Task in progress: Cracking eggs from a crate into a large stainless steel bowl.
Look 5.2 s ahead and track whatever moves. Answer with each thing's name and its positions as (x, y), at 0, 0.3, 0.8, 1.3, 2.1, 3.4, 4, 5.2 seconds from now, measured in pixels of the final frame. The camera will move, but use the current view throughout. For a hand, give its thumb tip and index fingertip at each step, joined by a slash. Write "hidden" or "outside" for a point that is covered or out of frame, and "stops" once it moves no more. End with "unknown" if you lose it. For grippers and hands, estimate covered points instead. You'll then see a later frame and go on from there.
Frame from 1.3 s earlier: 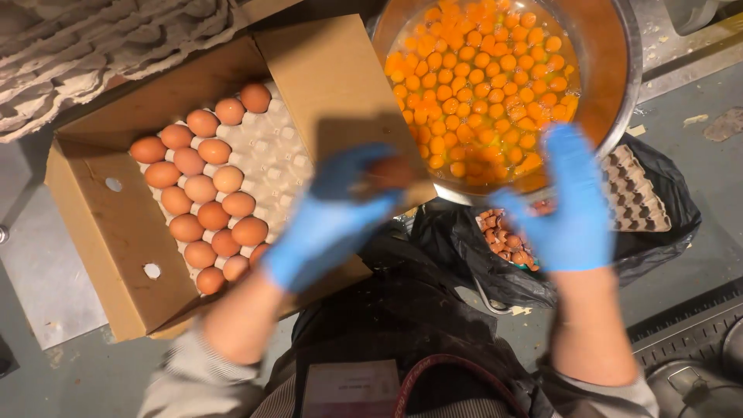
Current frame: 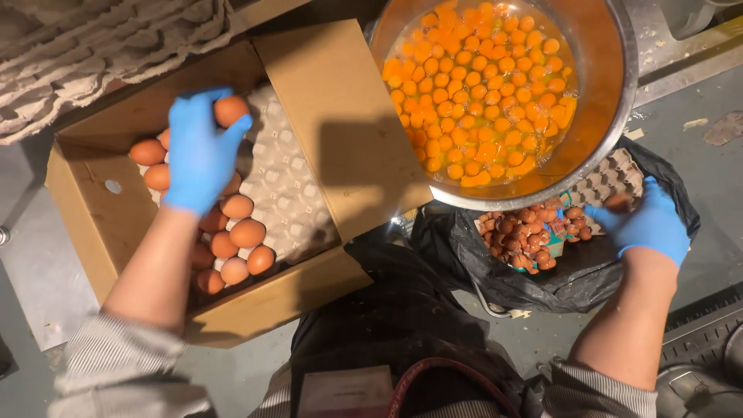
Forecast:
brown egg: (231, 111) (392, 197) (545, 176) (519, 130) hidden hidden hidden hidden
brown egg: (224, 114) (224, 114) (230, 110) (228, 112) (510, 183) hidden hidden hidden
brown egg: (261, 259) (261, 259) (261, 259) (261, 259) (261, 259) (464, 250) (550, 155) hidden
brown egg: (247, 233) (247, 233) (247, 233) (247, 233) (247, 233) (247, 233) (255, 234) (554, 171)
left hand: (253, 124)/(233, 97) (397, 215)/(382, 170) (233, 121)/(224, 95) (239, 123)/(223, 96) (402, 224)/(391, 180) (452, 274)/(459, 231) (270, 237)/(263, 211) (243, 209)/(225, 206)
right hand: (595, 198)/(646, 176) (462, 221)/(494, 167) (521, 177)/(549, 157) (500, 131)/(530, 118) (482, 182)/(502, 154) (454, 242)/(475, 226) (538, 156)/(556, 146) (529, 176)/(557, 156)

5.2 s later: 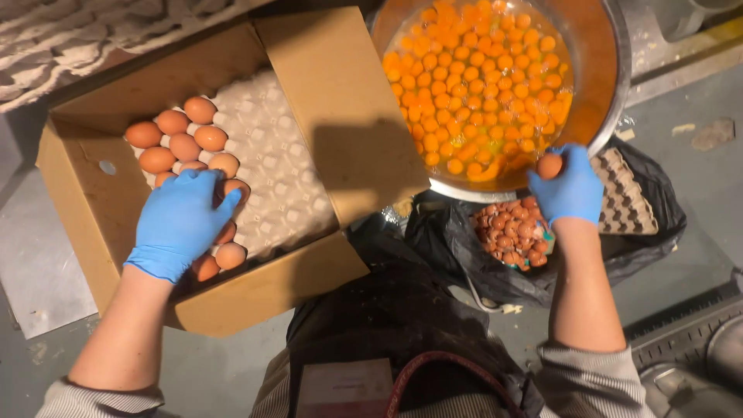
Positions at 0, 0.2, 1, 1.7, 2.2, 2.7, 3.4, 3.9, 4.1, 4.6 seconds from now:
brown egg: (549, 166) (545, 144) hidden hidden hidden hidden hidden hidden hidden hidden
brown egg: (236, 192) (237, 191) (442, 213) (529, 140) hidden hidden hidden hidden hidden hidden
light brown egg: (224, 165) (224, 165) (224, 165) (229, 166) (291, 162) (534, 175) (622, 156) hidden hidden hidden
brown egg: (210, 137) (210, 137) (210, 137) (210, 137) (210, 137) (211, 138) (211, 139) (444, 205) (533, 159) (544, 139)
left hand: (242, 194)/(224, 191) (242, 202)/(224, 191) (439, 225)/(434, 195) (235, 180)/(226, 160) (306, 182)/(289, 150) (274, 143)/(266, 132) (220, 156)/(196, 134) (444, 222)/(435, 174) (361, 172)/(349, 136) (202, 131)/(186, 104)
right hand: (525, 172)/(551, 152) (524, 152)/(554, 129) (444, 210)/(447, 177) (508, 141)/(536, 134) (542, 200)/(599, 147) (517, 176)/(538, 163) (578, 153)/(620, 144) (434, 207)/(462, 157) (503, 155)/(530, 134) (526, 138)/(551, 127)

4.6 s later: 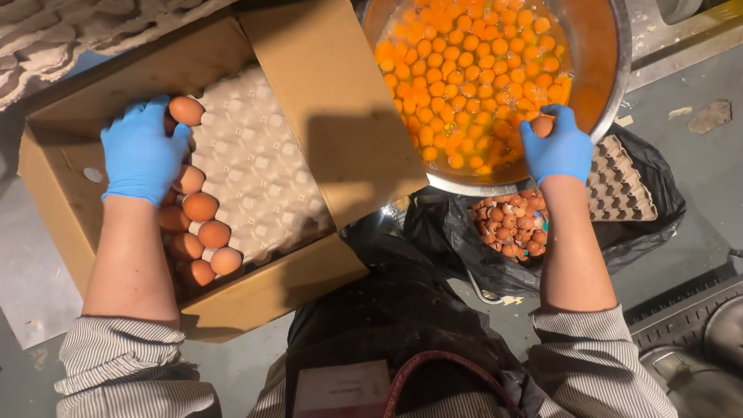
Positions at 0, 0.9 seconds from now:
brown egg: (186, 110) (495, 174)
left hand: (188, 132)/(169, 104) (412, 194)/(398, 147)
right hand: (524, 127)/(548, 114) (468, 173)/(473, 143)

